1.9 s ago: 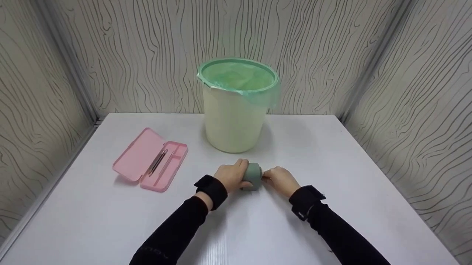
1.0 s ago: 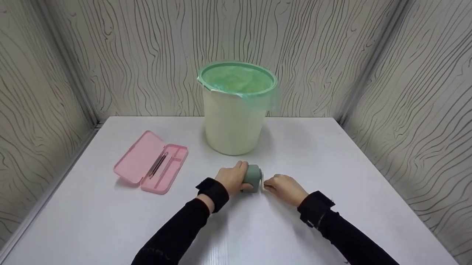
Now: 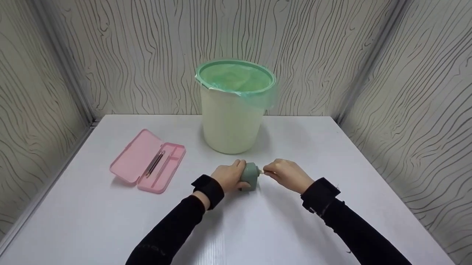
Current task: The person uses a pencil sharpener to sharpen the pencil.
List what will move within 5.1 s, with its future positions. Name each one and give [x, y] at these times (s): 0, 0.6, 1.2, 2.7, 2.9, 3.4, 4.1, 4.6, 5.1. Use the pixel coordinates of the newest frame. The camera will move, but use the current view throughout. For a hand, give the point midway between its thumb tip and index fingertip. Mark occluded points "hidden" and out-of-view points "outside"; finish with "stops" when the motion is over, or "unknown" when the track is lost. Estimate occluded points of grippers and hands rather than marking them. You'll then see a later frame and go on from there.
right hand: [271, 180] [269, 171] [265, 175] [271, 193] [272, 193] [272, 184] [268, 170] [267, 167] [266, 174]

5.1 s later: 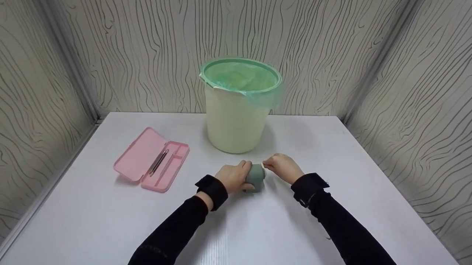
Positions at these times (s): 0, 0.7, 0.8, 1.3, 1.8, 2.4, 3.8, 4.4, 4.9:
right hand: [271, 175] [272, 191] [272, 193] [274, 195] [276, 191] [276, 182] [270, 169] [270, 175] [271, 189]

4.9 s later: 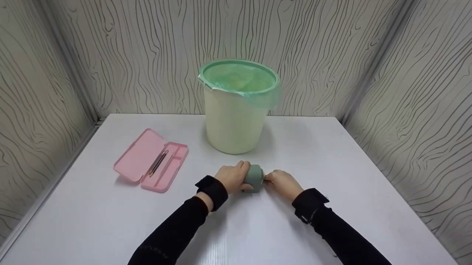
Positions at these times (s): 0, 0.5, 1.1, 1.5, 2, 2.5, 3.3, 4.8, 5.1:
right hand: [270, 189] [272, 195] [274, 192] [275, 184] [275, 176] [274, 171] [271, 174] [273, 191] [275, 194]

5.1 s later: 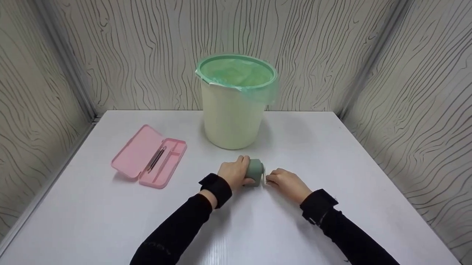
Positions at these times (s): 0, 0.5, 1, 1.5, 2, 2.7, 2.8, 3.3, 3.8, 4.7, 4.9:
right hand: [273, 189] [275, 185] [275, 171] [272, 164] [269, 170] [271, 186] [272, 187] [274, 186] [274, 172] [269, 167] [268, 172]

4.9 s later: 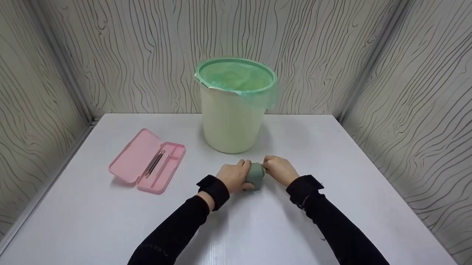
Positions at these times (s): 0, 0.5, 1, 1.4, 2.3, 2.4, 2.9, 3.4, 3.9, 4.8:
left hand: [257, 182] [257, 182] [256, 182] [257, 182] [257, 182] [257, 182] [257, 182] [256, 182] [257, 182] [267, 180]
right hand: [268, 176] [271, 187] [273, 192] [275, 188] [271, 168] [271, 167] [269, 176] [272, 186] [270, 188] [269, 182]

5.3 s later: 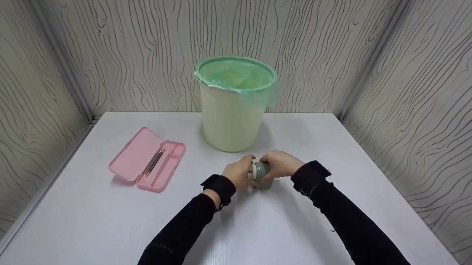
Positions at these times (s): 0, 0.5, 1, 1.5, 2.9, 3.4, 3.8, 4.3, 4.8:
left hand: [262, 178] [245, 179] [249, 181] [251, 180] [249, 179] stops

